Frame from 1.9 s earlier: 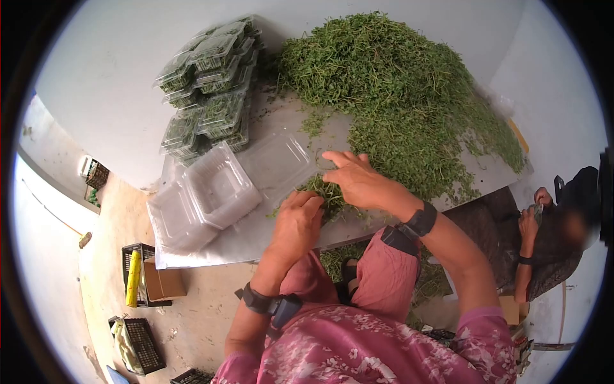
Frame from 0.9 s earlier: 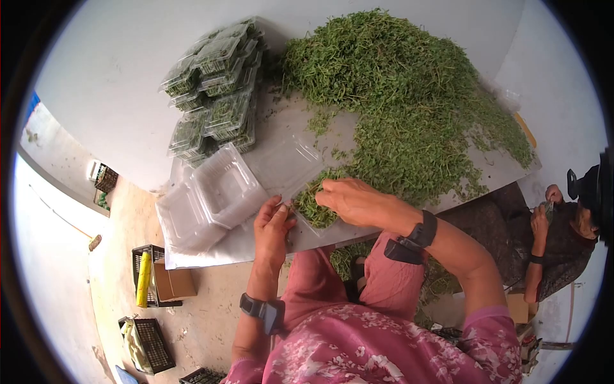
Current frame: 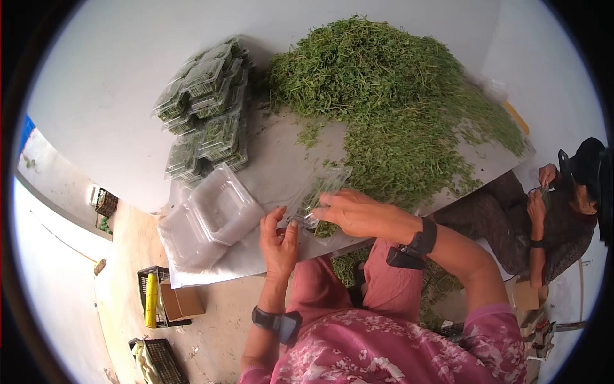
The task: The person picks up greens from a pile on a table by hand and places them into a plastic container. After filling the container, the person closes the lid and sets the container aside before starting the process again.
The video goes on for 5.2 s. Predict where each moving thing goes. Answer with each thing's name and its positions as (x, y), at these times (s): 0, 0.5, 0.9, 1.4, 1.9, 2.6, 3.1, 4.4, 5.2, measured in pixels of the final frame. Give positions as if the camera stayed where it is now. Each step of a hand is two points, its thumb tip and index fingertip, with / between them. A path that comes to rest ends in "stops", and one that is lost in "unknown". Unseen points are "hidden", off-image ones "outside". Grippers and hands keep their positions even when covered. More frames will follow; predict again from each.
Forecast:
clear clamshell container full of greens: (322, 204) (331, 205) (331, 205) (332, 211) (324, 234) (322, 237) (330, 236) (321, 223) (286, 83)
left hand: (293, 223)/(284, 208) (293, 233)/(290, 217) (305, 248)/(306, 238) (290, 219)/(285, 206) (287, 209)/(294, 211) (288, 212)/(292, 216) (292, 215)/(297, 225) (278, 220)/(285, 222) (264, 248)/(262, 246)
right hand: (333, 217)/(316, 214) (364, 217)/(373, 182) (342, 215)/(362, 194) (353, 213)/(349, 199) (343, 212)/(328, 203) (339, 205)/(346, 211) (341, 204)/(348, 207) (349, 187)/(350, 193) (400, 71)/(394, 79)

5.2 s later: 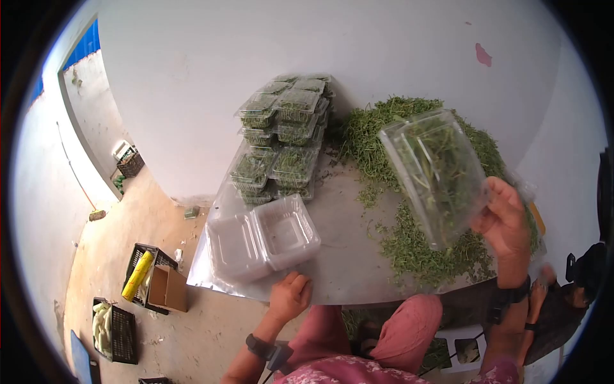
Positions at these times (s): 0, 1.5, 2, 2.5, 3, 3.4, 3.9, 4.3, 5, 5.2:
clear clamshell container full of greens: (436, 178) (248, 151) stops
open clear clamshell container: (263, 236) (263, 236) (263, 236) (263, 236) (263, 236) (264, 235) (261, 228) (260, 228) (286, 186) (329, 161)
left hand: (309, 283)/(309, 281) (310, 286)/(307, 282) (309, 287)/(306, 283) (312, 290)/(309, 282) (310, 293)/(308, 287) (309, 292)/(305, 280) (310, 294)/(309, 286) (244, 290)/(240, 281) (257, 274)/(251, 257) (257, 273)/(250, 258)
right hand: (490, 190)/(483, 192) (256, 166)/(255, 167) (252, 240)/(250, 231) (232, 275)/(234, 270) (230, 270)/(235, 267) (236, 270)/(232, 266) (237, 257)/(233, 253) (240, 253)/(234, 249) (321, 190)/(315, 186) (398, 165)/(395, 161)

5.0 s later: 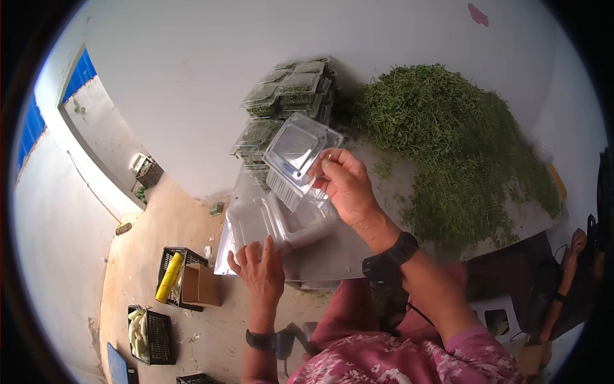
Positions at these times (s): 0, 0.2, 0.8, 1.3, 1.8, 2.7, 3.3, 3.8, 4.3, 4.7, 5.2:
open clear clamshell container: (296, 165) (334, 134) (357, 201) (353, 207) (359, 216) (364, 215) stops
left hand: (278, 254)/(269, 237) (277, 253)/(269, 238) (372, 253)/(359, 232) (372, 232)/(351, 217) (360, 231)/(345, 218) stops
right hand: (325, 162)/(319, 159) (393, 126)/(389, 122) (355, 217)/(354, 211) (346, 231)/(347, 224) (417, 221)/(414, 214) (497, 204)/(497, 200) (478, 198)/(478, 197) (472, 200)/(470, 197) (462, 203)/(460, 191) (481, 205)/(482, 199) (478, 212)/(479, 212)

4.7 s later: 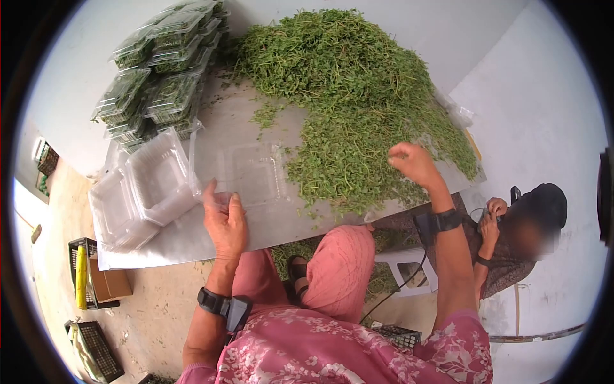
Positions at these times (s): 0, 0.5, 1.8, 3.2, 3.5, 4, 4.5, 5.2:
small bunch of green sprigs: hidden (380, 171) (375, 173) (260, 190) stops
right hand: (389, 160)/(390, 153) (384, 169)/(386, 168) (380, 179)/(373, 165) (356, 179)/(344, 171) (362, 157)/(357, 152) (317, 163)/(318, 156) (365, 156)/(370, 156) (398, 175)/(400, 163)

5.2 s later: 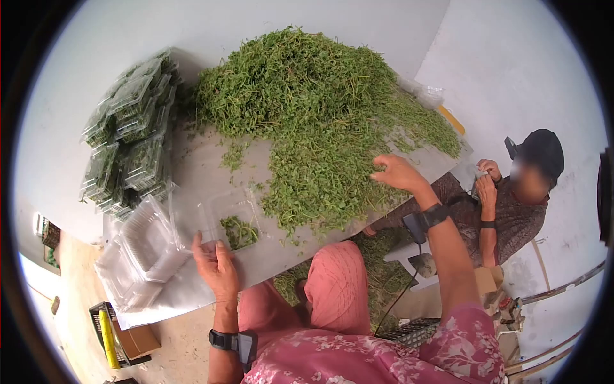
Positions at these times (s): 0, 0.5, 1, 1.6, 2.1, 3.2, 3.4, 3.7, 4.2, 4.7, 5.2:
right hand: (371, 180)/(372, 166) (343, 172)/(341, 162) (357, 143)/(355, 144) (357, 186)/(352, 176) (359, 168)/(364, 168) (282, 211)/(271, 196) (317, 210)/(302, 202) (352, 160)/(345, 156) (363, 170)/(360, 158) (357, 191)/(353, 180) (362, 203)/(361, 197)

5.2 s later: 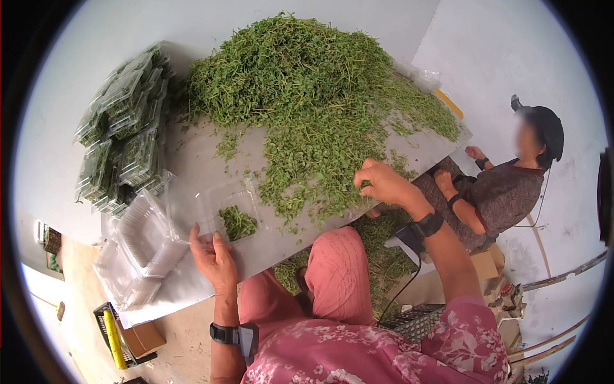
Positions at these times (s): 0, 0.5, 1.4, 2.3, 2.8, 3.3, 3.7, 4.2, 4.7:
handful of loose greens: (363, 185) (284, 173) (329, 191) (342, 152) (326, 130) stops
right hand: (361, 188)/(360, 181) (294, 175)/(288, 161) (329, 203)/(322, 189) (343, 171)/(341, 151) (362, 191)/(358, 174) (365, 181)/(360, 168) (367, 119)/(364, 109) (457, 61)/(455, 55) outside

